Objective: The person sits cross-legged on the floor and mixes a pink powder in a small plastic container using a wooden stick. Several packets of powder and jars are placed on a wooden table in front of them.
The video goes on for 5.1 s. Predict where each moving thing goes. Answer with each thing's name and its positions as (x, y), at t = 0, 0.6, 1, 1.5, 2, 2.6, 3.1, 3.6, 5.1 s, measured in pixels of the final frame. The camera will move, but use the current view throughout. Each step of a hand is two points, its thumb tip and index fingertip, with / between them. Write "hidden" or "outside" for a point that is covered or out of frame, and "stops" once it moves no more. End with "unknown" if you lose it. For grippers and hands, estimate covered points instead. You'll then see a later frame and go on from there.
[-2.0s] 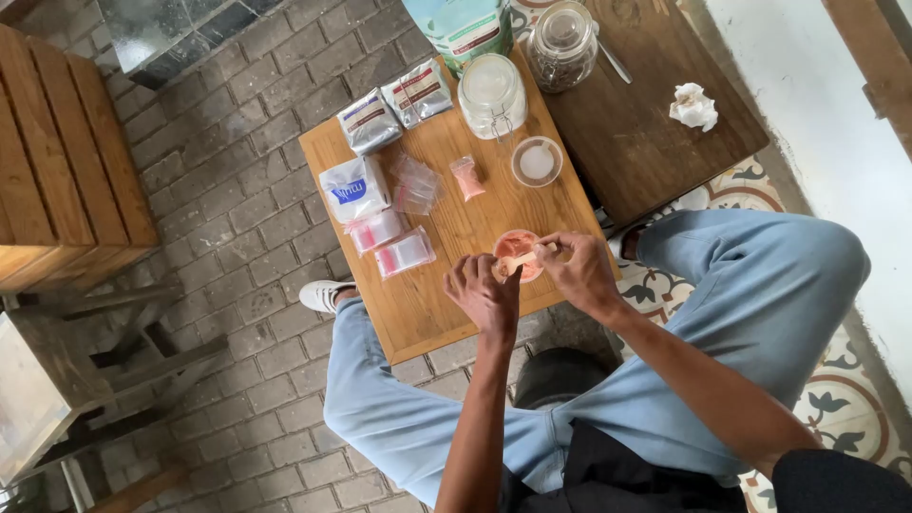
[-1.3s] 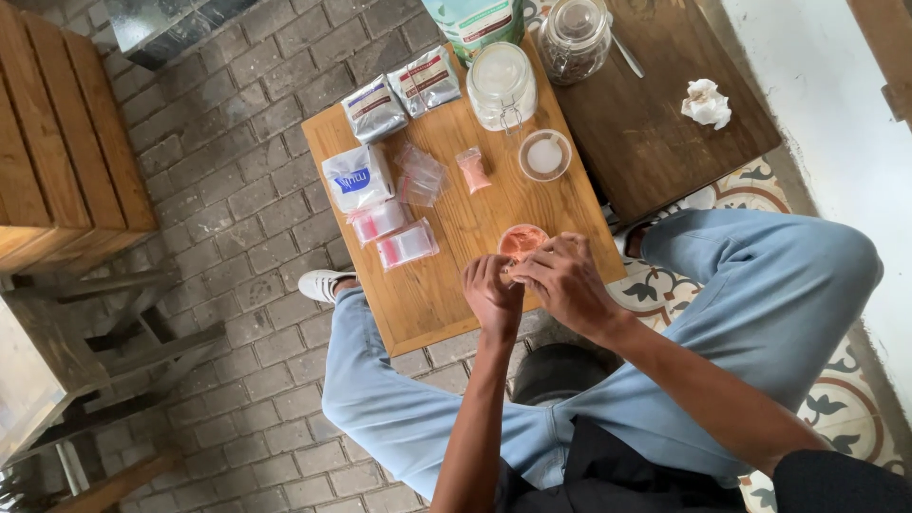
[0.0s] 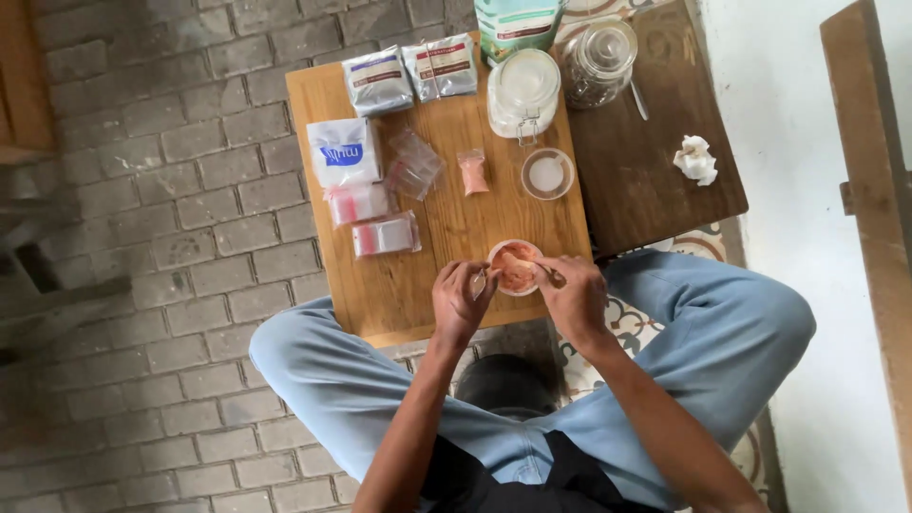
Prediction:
small wooden spoon: (530, 265) (519, 272) (516, 272) (519, 271) (523, 271) (495, 297) (485, 304) (481, 317) (526, 275)
small clear zip bag: (479, 282) (474, 291) (471, 289) (471, 290) (467, 292) (473, 300) (475, 300) (472, 312) (465, 295)
left hand: (499, 269)/(485, 273) (498, 285)/(480, 283) (497, 286)/(477, 279) (497, 287)/(477, 278) (490, 280)/(468, 285) (486, 282)/(471, 291) (484, 282)/(474, 292) (490, 299)/(477, 301) (489, 281)/(471, 282)
right hand: (534, 267)/(533, 263) (518, 270)/(519, 264) (523, 274)/(524, 267) (532, 268)/(531, 261) (541, 269)/(542, 264) (508, 297)/(510, 290) (483, 311)/(478, 301) (483, 322)/(479, 321) (531, 276)/(527, 271)

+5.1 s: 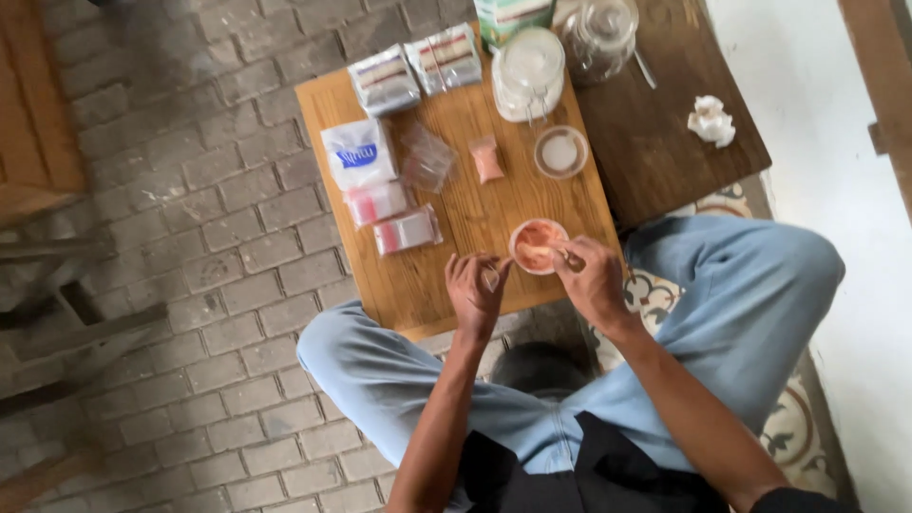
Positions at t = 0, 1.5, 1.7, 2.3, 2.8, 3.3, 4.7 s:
small clear zip bag: (490, 278) (500, 282) (500, 282) (499, 281) (489, 277) (490, 279) (519, 263)
left hand: (512, 262)/(495, 265) (523, 267)/(505, 273) (523, 266)/(504, 273) (524, 266)/(505, 274) (509, 256)/(492, 272) (507, 261)/(493, 276) (529, 248)/(520, 252)

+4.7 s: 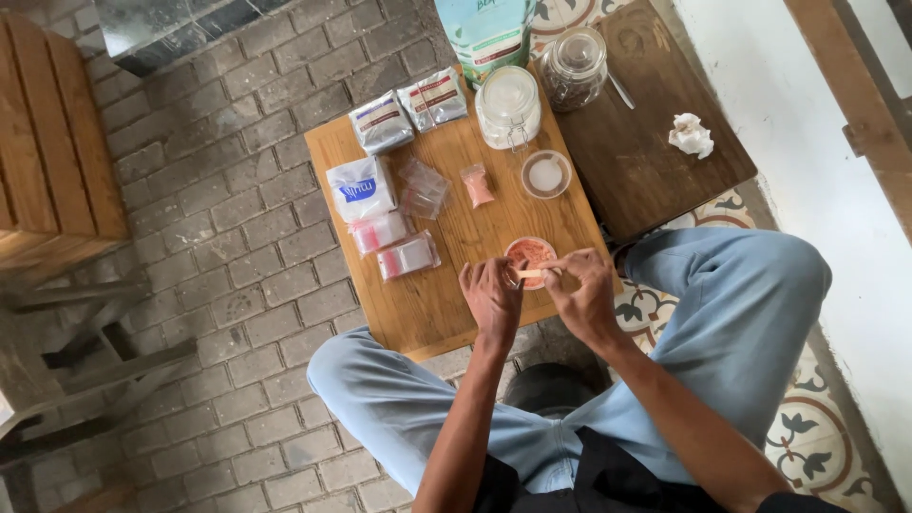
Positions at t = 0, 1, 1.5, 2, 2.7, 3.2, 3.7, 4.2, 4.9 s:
small wooden spoon: (533, 272) (539, 254) (541, 256) (531, 257) (531, 261) (548, 253) (549, 251) (542, 263) (532, 253)
small clear zip bag: (510, 278) (496, 286) (485, 290) (489, 289) (492, 287) (495, 286) (509, 274) stops
left hand: (519, 263)/(510, 267) (517, 273)/(497, 278) (511, 280)/(488, 282) (512, 277)/(490, 278) (512, 272)/(493, 277) (513, 268)/(495, 281) (524, 262)/(506, 268) (525, 259)/(510, 267) (518, 254)/(500, 264)
right hand: (546, 273)/(539, 268) (561, 256)/(555, 252) (548, 257)/(543, 251) (536, 261)/(530, 254) (541, 261)/(541, 256) (565, 247)/(562, 245) (569, 245)/(567, 241) (556, 257)/(553, 258) (551, 260)/(548, 262)

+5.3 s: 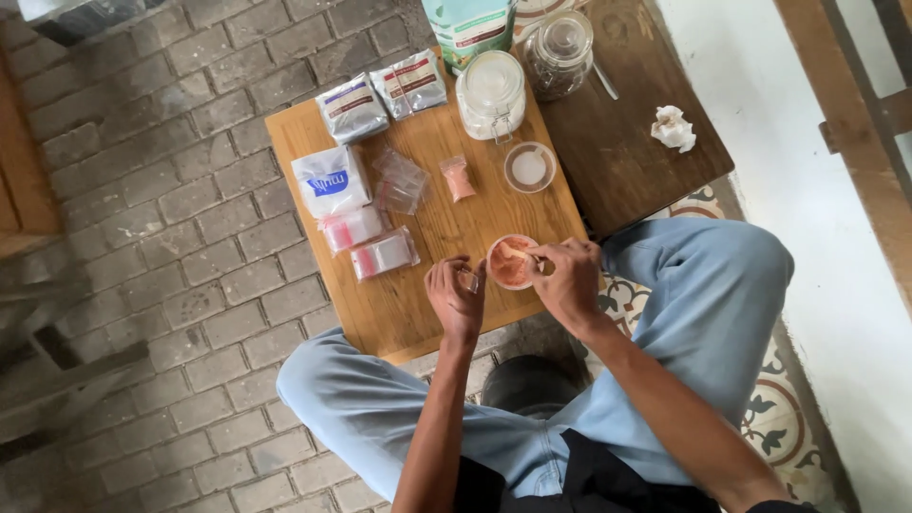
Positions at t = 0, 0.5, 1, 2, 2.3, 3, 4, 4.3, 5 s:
small wooden spoon: (523, 255) (517, 258) (531, 252) (515, 273) (510, 266) (526, 255) (513, 256) (515, 259) (534, 255)
small clear zip bag: (469, 281) (473, 280) (479, 278) (495, 271) (488, 274) (477, 282) (463, 301) (470, 303) (474, 289)
left hand: (485, 260)/(469, 272) (488, 262)/(476, 277) (495, 259)/(479, 272) (513, 265)/(497, 267) (507, 263)/(490, 269) (495, 267)/(480, 274) (485, 286)/(467, 292) (492, 286)/(473, 298) (497, 272)/(478, 285)
right hand: (530, 261)/(527, 255) (521, 263)/(518, 259) (551, 254)/(548, 249) (526, 280)/(522, 273) (530, 273)/(524, 273) (536, 260)/(526, 256) (521, 261)/(518, 255) (520, 260)/(520, 258) (549, 252)/(547, 247)

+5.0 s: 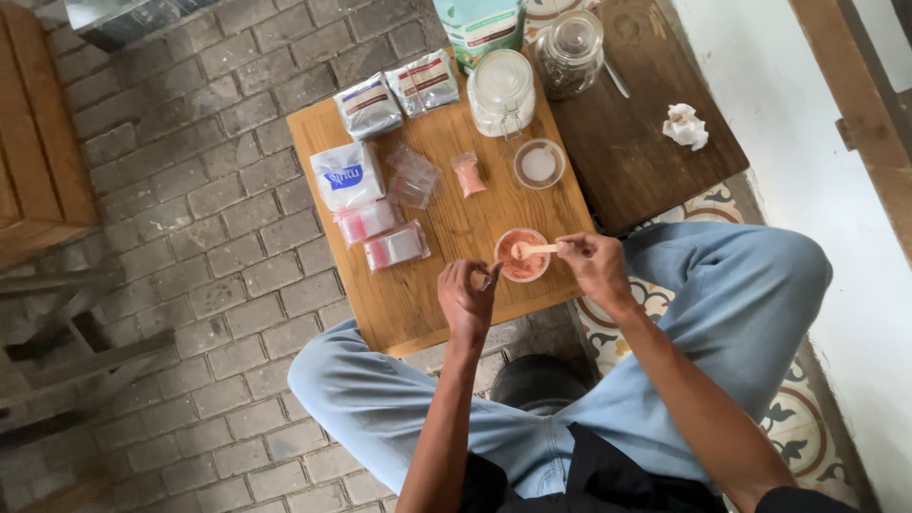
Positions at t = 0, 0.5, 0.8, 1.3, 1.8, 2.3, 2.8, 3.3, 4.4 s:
small wooden spoon: (540, 248) (532, 258) (529, 262) (536, 248) (529, 255) (535, 253) (531, 256) (528, 250) (540, 252)
small clear zip bag: (480, 279) (498, 271) (504, 267) (485, 266) (477, 275) (477, 277) (477, 283) (480, 280) (509, 264)
left hand: (503, 263)/(485, 275) (510, 262)/(498, 266) (521, 257)/(504, 260) (503, 251)/(485, 262) (497, 259)/(480, 267) (499, 259)/(484, 263) (497, 264)/(483, 269) (504, 262)/(485, 268) (518, 259)/(511, 247)
right hand: (555, 245)/(553, 240) (548, 258)/(550, 251) (546, 268)/(545, 258) (555, 255)/(552, 252) (536, 258)/(535, 257) (537, 257)/(533, 253) (526, 257)/(525, 256) (550, 245)/(542, 243) (559, 247)/(559, 242)

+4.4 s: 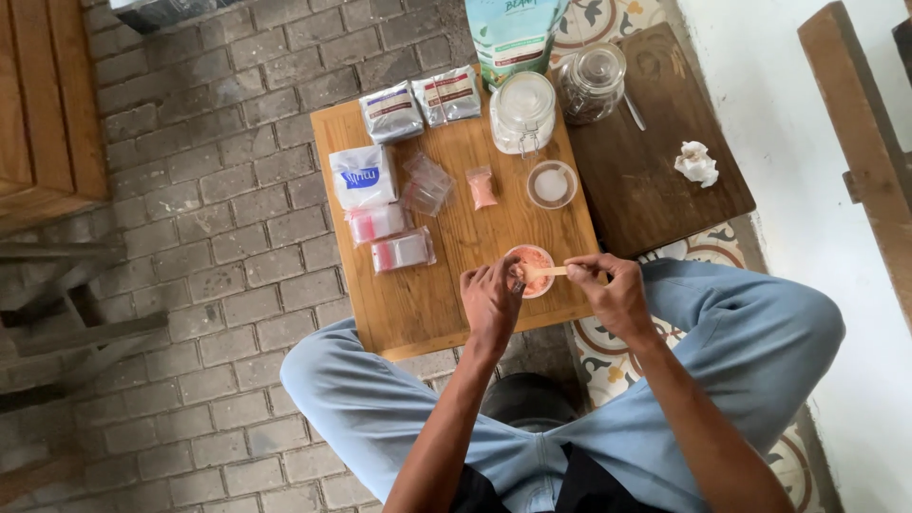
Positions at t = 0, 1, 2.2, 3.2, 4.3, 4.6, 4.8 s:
small wooden spoon: (546, 271) (534, 274) (531, 263) (530, 264) (537, 267) (527, 280) (511, 286)
small clear zip bag: (513, 279) (487, 288) (481, 294) (477, 297) (502, 285) stops
left hand: (522, 276)/(516, 263) (511, 278)/(492, 265) (503, 280)/(486, 267) (503, 281)/(485, 291) (514, 273)/(499, 258) stops
right hand: (565, 268)/(565, 263) (547, 270)/(549, 274) (544, 270)/(536, 266) (533, 266)/(530, 261) (559, 265)/(560, 257) (541, 280)/(536, 274) (526, 297)/(519, 292)

